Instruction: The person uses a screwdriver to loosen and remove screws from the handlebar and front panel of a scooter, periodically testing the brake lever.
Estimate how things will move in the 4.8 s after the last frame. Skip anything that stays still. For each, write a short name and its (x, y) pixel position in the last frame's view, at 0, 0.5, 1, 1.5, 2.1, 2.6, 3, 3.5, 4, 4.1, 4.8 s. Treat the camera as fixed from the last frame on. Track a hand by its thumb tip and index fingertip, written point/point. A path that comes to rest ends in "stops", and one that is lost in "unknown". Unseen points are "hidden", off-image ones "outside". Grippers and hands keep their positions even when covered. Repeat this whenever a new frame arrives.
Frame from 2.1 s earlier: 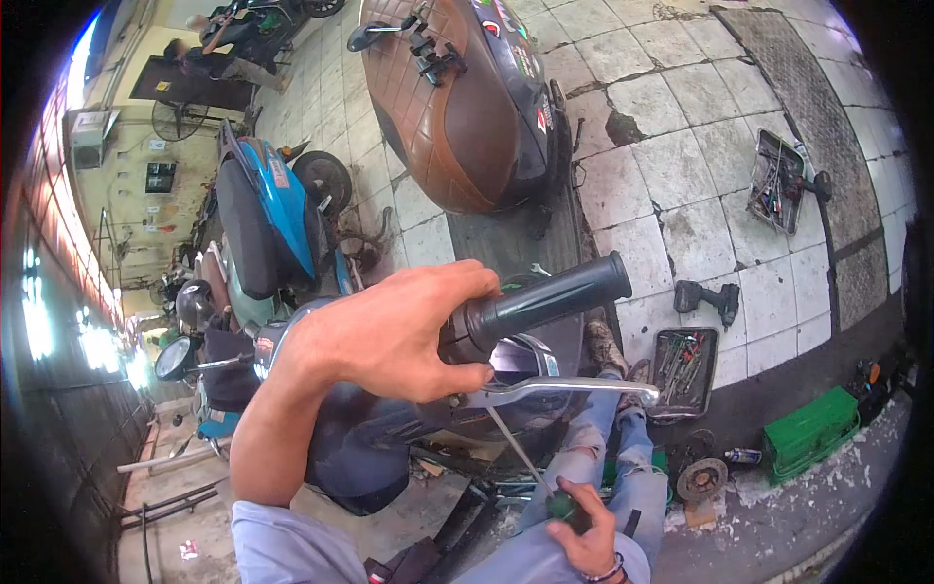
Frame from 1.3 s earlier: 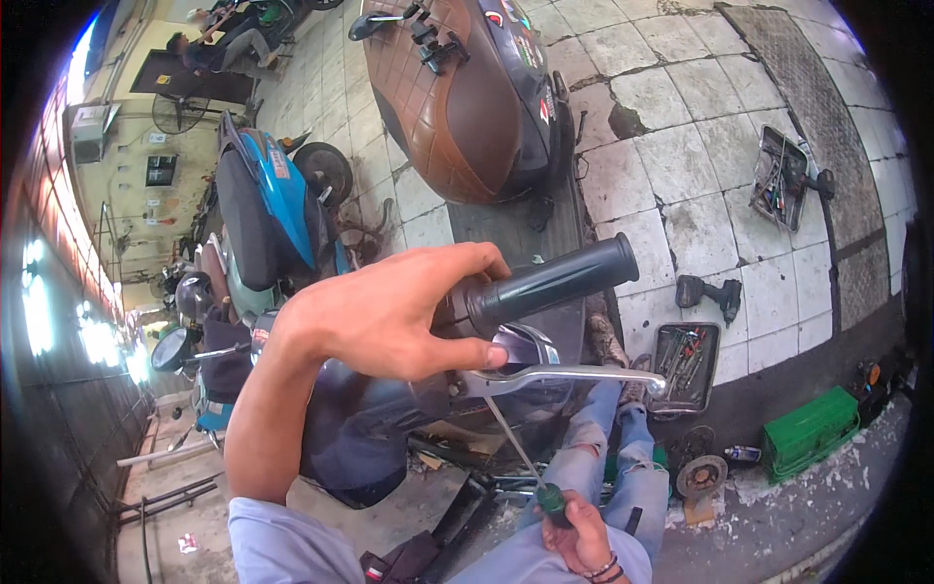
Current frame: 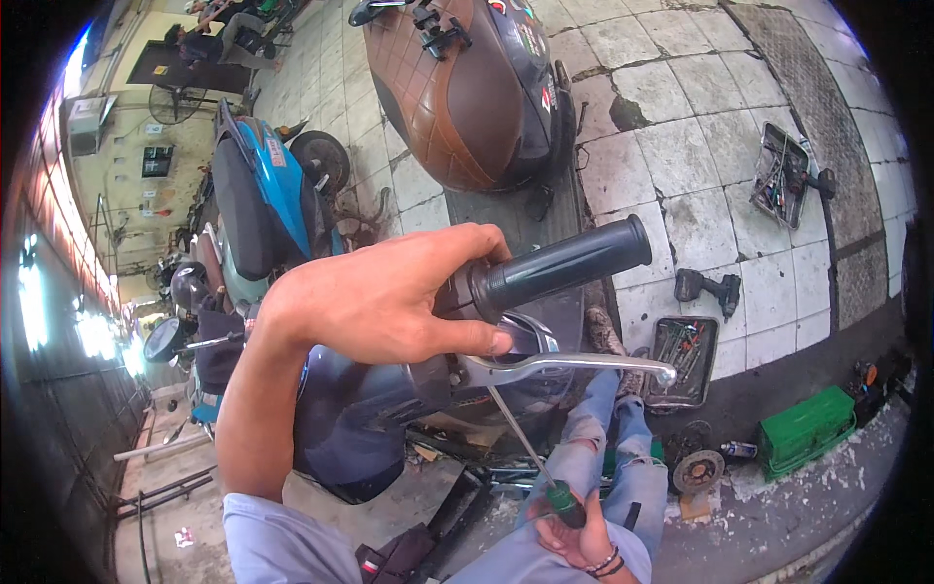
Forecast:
long green-handled screwdriver: (536, 460) (531, 457) (533, 458) (532, 460) (542, 460) (654, 456) (722, 297) (376, 266) (548, 308) (586, 390) (567, 425)
blue-grey scooter handlebar with display: (355, 387) (352, 389) (354, 387) (350, 389) (349, 390) (343, 368) (336, 358) (342, 359) (352, 361) stops
left hand: (502, 342)/(494, 268) (503, 343)/(493, 264) (502, 342)/(489, 267) (502, 342)/(488, 267) (504, 341)/(494, 261) (487, 273)/(498, 190) (454, 273)/(490, 235) (444, 273)/(483, 243) (509, 313)/(514, 263) (512, 303)/(511, 261) (503, 293)/(511, 262)
right hand: (590, 490)/(537, 501) (560, 505)/(559, 491) (582, 499)/(566, 487) (582, 498)/(548, 503) (605, 493)/(557, 496) (637, 490)/(635, 471) (610, 344)/(611, 232) (488, 324)/(463, 255) (599, 485)/(604, 403) (601, 519)/(612, 453) (586, 529)/(592, 475)

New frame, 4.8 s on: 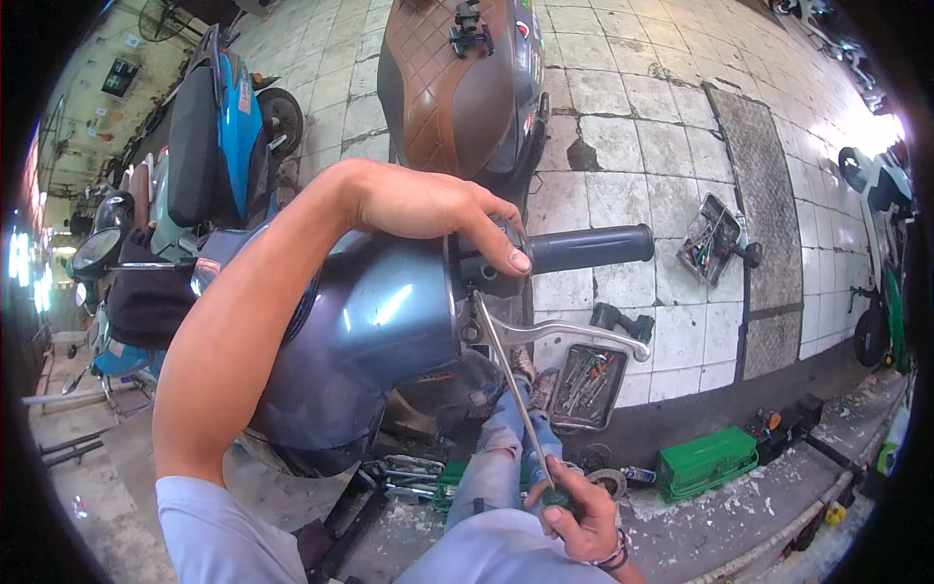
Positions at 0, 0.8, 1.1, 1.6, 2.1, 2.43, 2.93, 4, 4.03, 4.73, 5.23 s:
long green-handled screwdriver: (522, 409) (520, 409) (520, 409) (513, 445) (506, 441) (516, 428) (518, 417) (504, 431) stops
blue-grey scooter handlebar with display: (330, 312) (330, 310) (330, 309) (332, 306) (344, 288) (352, 287) (346, 288) (336, 296) stops
left hand: (516, 264)/(503, 247) (519, 265)/(503, 251) (517, 263)/(503, 245) (527, 257)/(508, 244) (521, 247)/(504, 223) (535, 248)/(521, 225) (528, 223)/(529, 242) (508, 289)/(520, 241) stops
right hand: (543, 509)/(547, 456) (540, 507)/(544, 457) (543, 510)/(544, 460) (519, 538)/(515, 501) (517, 518)/(505, 504) (518, 510)/(528, 487) (520, 496)/(531, 476) (517, 512)/(499, 511) (519, 512)/(502, 508) (529, 514)/(529, 496) (544, 506)/(518, 498)

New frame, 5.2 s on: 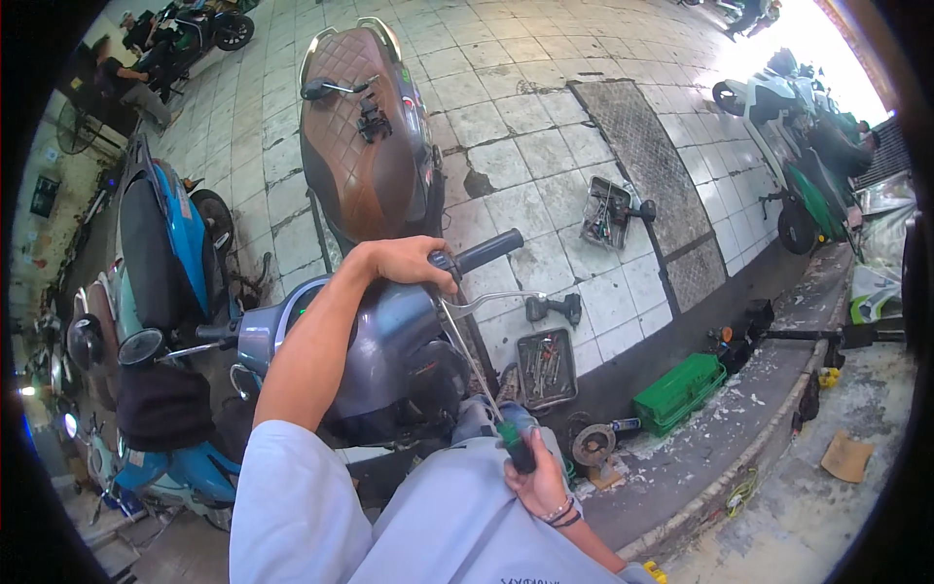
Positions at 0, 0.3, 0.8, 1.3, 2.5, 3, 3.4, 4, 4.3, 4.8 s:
left hand: (453, 288)/(450, 262) (455, 288)/(451, 262) (456, 285)/(450, 262) (458, 286)/(451, 262) (455, 286)/(448, 260) (457, 257)/(451, 262) (455, 257)/(449, 264) (456, 255)/(450, 263) (441, 295)/(444, 257) (434, 296)/(443, 255)
right hand: (535, 431)/(515, 435) (543, 426)/(514, 440) (540, 426)/(507, 438) (534, 426)/(508, 431) (525, 421)/(503, 432) (503, 433)/(503, 435) (499, 426)/(503, 423) (507, 418)/(505, 420) (503, 421)/(504, 425) (508, 430)/(506, 427)

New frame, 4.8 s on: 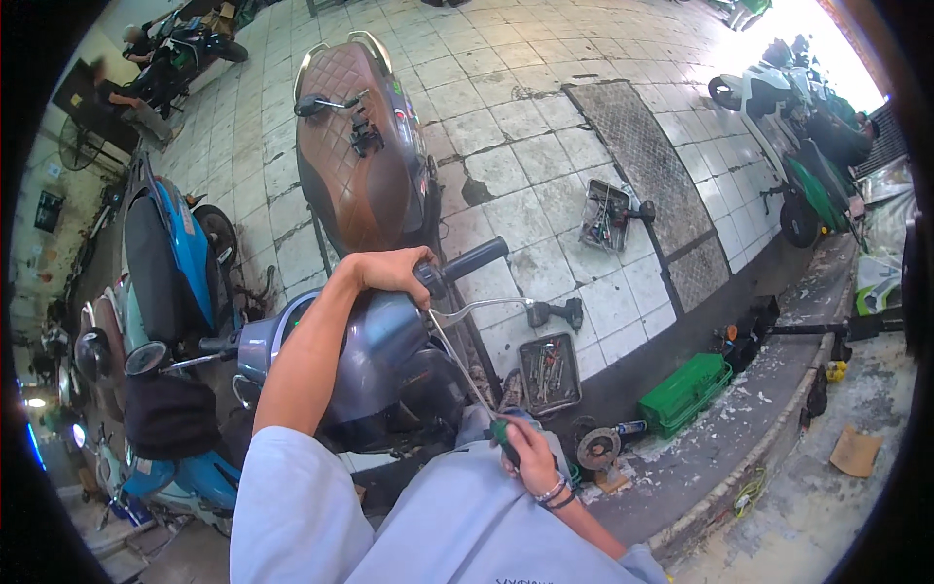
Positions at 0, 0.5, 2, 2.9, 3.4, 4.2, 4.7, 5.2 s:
left hand: (424, 307)/(434, 265) (430, 297)/(434, 269) (441, 267)/(438, 276) (442, 266)/(440, 275) (443, 267)/(443, 277) (439, 275)/(435, 271) (436, 297)/(411, 256) (434, 290)/(409, 258)
right hand: (502, 437)/(500, 433) (519, 426)/(499, 434) (527, 425)/(506, 434) (516, 427)/(493, 443) (507, 429)/(486, 439) (490, 431)/(489, 422) (475, 442)/(482, 419) (475, 438)/(482, 417)

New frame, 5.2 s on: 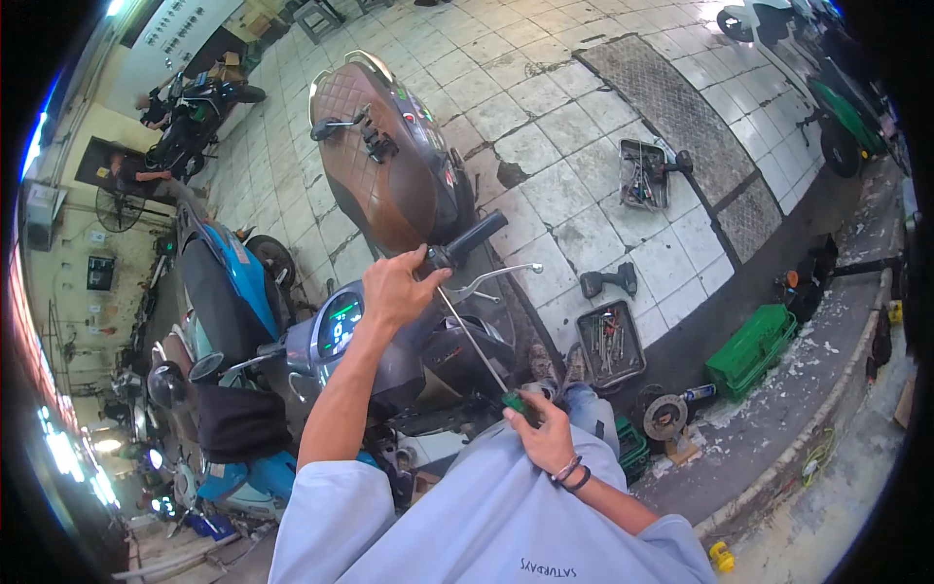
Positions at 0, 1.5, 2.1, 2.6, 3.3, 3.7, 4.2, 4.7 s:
long green-handled screwdriver: (487, 364) (545, 350) (552, 342) (543, 344) (520, 311) (499, 281) (447, 262) (404, 300)
left hand: (447, 270)/(423, 245) (450, 275)/(439, 240) (450, 275)/(441, 247) (452, 276)/(437, 243) (452, 276)/(458, 266) (453, 275)/(459, 249) (443, 271)/(448, 243) (448, 302)/(405, 263)
right hand: (506, 409)/(515, 388) (562, 398)/(574, 399) (567, 396)/(578, 391) (562, 397)/(574, 392) (538, 371)/(549, 365) (504, 337)/(523, 343) (488, 284)/(489, 265) (461, 270)/(437, 249)

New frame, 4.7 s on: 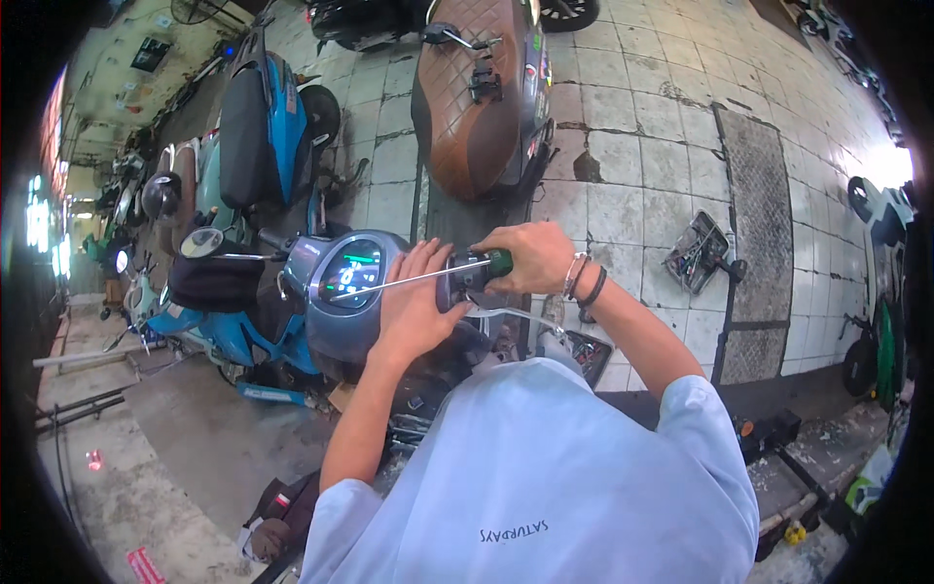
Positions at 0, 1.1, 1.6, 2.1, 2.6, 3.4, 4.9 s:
long green-handled screwdriver: (426, 276) (410, 272) (424, 269) (469, 45) (470, 140) (526, 208) (560, 243)
blue-grey scooter handlebar with display: (365, 285) (357, 285) (358, 281) (361, 292) (357, 288) (361, 276) (383, 279)
left hand: (465, 301)/(447, 242) (458, 299)/(462, 261) (463, 296)/(467, 259) (486, 306)/(484, 261) (486, 308)/(481, 264) (476, 296)/(482, 254) (494, 264)/(507, 273)
right hand: (494, 282)/(484, 245) (478, 297)/(490, 265) (482, 295)/(489, 257) (460, 90)/(465, 97) (476, 187)/(482, 190) (532, 263)/(547, 251) (539, 280)/(560, 268)

